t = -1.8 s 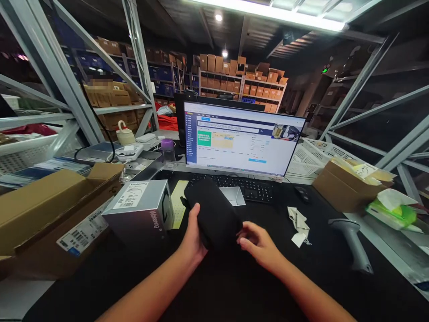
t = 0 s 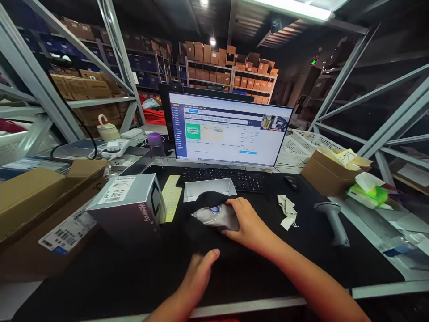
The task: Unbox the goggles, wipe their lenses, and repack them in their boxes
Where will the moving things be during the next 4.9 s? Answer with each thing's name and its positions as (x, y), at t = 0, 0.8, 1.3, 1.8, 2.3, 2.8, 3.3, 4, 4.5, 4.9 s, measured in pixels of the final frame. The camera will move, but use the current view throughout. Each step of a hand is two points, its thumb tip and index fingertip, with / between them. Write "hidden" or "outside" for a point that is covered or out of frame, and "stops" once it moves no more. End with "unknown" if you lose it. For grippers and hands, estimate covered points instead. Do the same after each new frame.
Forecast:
black zippered glasses case: (209, 228) (217, 236) (228, 239) (231, 247) (222, 241) (214, 244) (212, 246) (207, 240) (207, 239) (215, 239)
grey drawstring pouch: (216, 216) (237, 197) (256, 211) (257, 209) (257, 209) (257, 209) (257, 209) (257, 209) (257, 209) (253, 207)
small clear plastic packet: hidden (250, 211) (251, 217) (251, 216) (262, 213) (214, 230) (219, 234) (217, 230) (212, 240) (216, 242)
metal carabiner clip: hidden hidden hidden (261, 176) (262, 217) (205, 235) (204, 235) hidden hidden hidden
left hand: (219, 250)/(220, 241) (222, 247)/(224, 247) (222, 267)/(227, 272) (207, 253)/(219, 241) (205, 255)/(220, 247) (215, 254)/(218, 241) (209, 253)/(214, 245) (203, 257)/(214, 250) (204, 253)/(215, 248) (206, 253)/(214, 241)
right hand: (225, 232)/(224, 206) (255, 201)/(239, 186) (256, 205)/(254, 201) (271, 186)/(265, 195) (260, 206)/(261, 217) (229, 238)/(219, 236) (225, 233)/(230, 237) (229, 237)/(227, 242) (223, 226)/(223, 232) (247, 212)/(243, 203)

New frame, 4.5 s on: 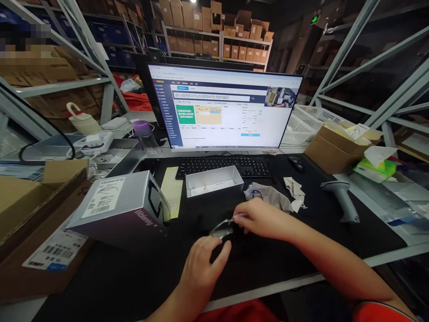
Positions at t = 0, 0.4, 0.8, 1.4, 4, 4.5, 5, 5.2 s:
black zippered glasses case: (219, 234) (226, 232) (226, 226) stops
grey drawstring pouch: (268, 196) (263, 196) (272, 196) (209, 224) (226, 205) stops
goggles with red mirrored lens: hidden hidden hidden hidden hidden (242, 186) (232, 171) (220, 160)
left hand: (218, 250)/(229, 244) (220, 249)/(227, 235) (229, 258)/(230, 234) (212, 217)/(208, 196) (217, 212)/(201, 182) (233, 195)/(236, 192) (224, 172)/(221, 175) (210, 163)/(207, 166)
right hand: (234, 220)/(235, 226) (258, 202)/(253, 192) (271, 188)/(262, 189) (231, 219)/(229, 235) unknown

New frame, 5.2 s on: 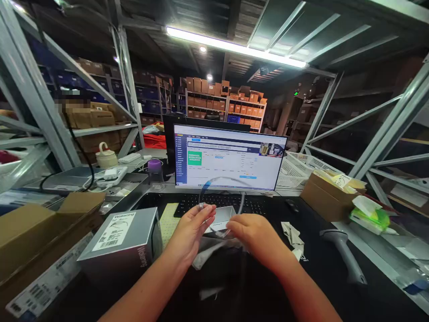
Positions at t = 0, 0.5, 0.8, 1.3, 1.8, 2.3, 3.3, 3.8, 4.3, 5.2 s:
goggles with red mirrored lens: (221, 201) (241, 210) (233, 225) (230, 232) (222, 225) (225, 225) (217, 214) (216, 205) (216, 214) (225, 213)
light grey cleaning cloth: (293, 236) (293, 236) (293, 236) (293, 236) (293, 236) (295, 233) (235, 214) (236, 205) (220, 222) (228, 221)
left hand: (213, 204)/(209, 206) (225, 235)/(220, 209) (222, 230)/(226, 205) (225, 230)/(228, 221) (219, 225)/(220, 216) (218, 224)/(224, 216) (204, 215)/(208, 204) (205, 216)/(209, 209) (210, 219)/(213, 204) (217, 221)/(221, 206)
right hand: (227, 233)/(227, 235) (269, 198)/(265, 204) (261, 210)/(258, 215) (289, 210)/(288, 211) (298, 239)/(302, 243) (299, 228)/(302, 232) (251, 198)/(243, 194) (251, 203)/(242, 192) (223, 227)/(222, 231) (224, 219)/(243, 232)

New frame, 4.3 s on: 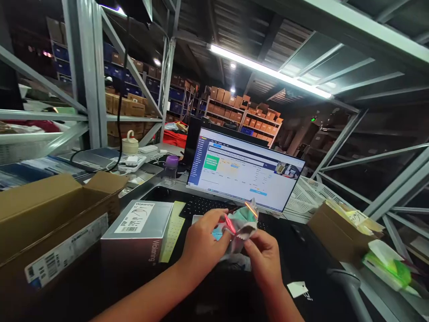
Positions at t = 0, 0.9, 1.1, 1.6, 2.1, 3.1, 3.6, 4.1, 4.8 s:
goggles with red mirrored lens: (233, 224) (242, 224) (244, 232) (243, 230) (242, 231) (242, 232) (235, 233) (235, 244) (234, 246)
light grey cleaning cloth: (240, 233) (247, 233) (258, 224) (255, 230) (255, 229) (257, 231) (290, 223) (259, 242) (263, 253)
left hand: (225, 227)/(229, 212) (232, 230)/(238, 216) (232, 233)/(241, 221) (233, 233)/(239, 219) (233, 232)/(239, 220) (233, 231)/(241, 221) (220, 227)/(236, 215) (223, 236)/(239, 222) (229, 236)/(239, 221)
right hand: (241, 239)/(239, 243) (243, 231)/(258, 250) (264, 217)/(270, 236) (260, 220)/(266, 240) (260, 219)/(265, 238) (266, 217)/(276, 231) (305, 224)/(304, 210) (265, 252)/(255, 238) (272, 276)/(265, 253)

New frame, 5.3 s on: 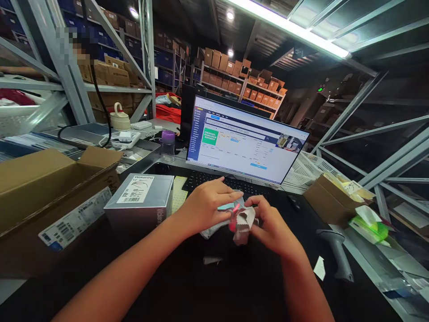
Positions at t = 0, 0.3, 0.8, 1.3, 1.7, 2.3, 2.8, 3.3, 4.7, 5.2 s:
goggles with red mirrored lens: (233, 216) (235, 221) (237, 228) (234, 222) (233, 216) (239, 225) (240, 231) (241, 231) (234, 226) (251, 202)
light grey cleaning cloth: (243, 224) (239, 232) (243, 230) (243, 227) (259, 234) (253, 236) (260, 239) (266, 244) (245, 241) (262, 217)
left hand: (235, 211)/(243, 198) (237, 216)/(242, 211) (237, 214)/(242, 211) (231, 209)/(240, 205) (222, 203)/(238, 193) (234, 215)/(248, 213) (234, 216)/(246, 213) (232, 212)/(245, 209) (230, 212)/(244, 212) (234, 219)/(246, 194)
right hand: (246, 223)/(243, 211) (237, 227)/(240, 216) (240, 228)/(256, 228) (237, 229)/(253, 226) (259, 245)/(264, 232) (256, 237)/(267, 234) (259, 240)/(271, 235) (264, 241)/(273, 237) (247, 239)/(258, 240) (265, 218)/(278, 221)

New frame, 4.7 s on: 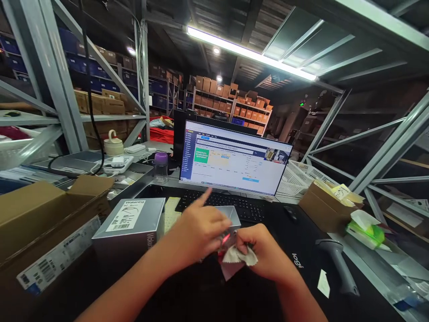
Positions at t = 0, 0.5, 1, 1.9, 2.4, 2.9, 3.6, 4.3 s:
goggles with red mirrored lens: (226, 244) (241, 217) (249, 230) (234, 213) (234, 216) (226, 221) (232, 253) (234, 254)
light grey cleaning cloth: (237, 259) (252, 232) (268, 222) (235, 235) (232, 239) (285, 218) (242, 253) (255, 258)
left hand: (221, 230)/(234, 228) (226, 237)/(234, 209) (229, 238)/(246, 232) (231, 228)/(234, 231) (233, 226)/(235, 228) (224, 220)/(228, 223) (228, 247)/(232, 249) (235, 252)/(233, 254)
right hand: (240, 256)/(250, 256) (254, 232)/(266, 234) (266, 208)/(281, 219) (234, 227)/(250, 242) (233, 232)/(247, 250) (283, 220)/(301, 225) (235, 244)/(250, 246) (259, 258)/(264, 251)

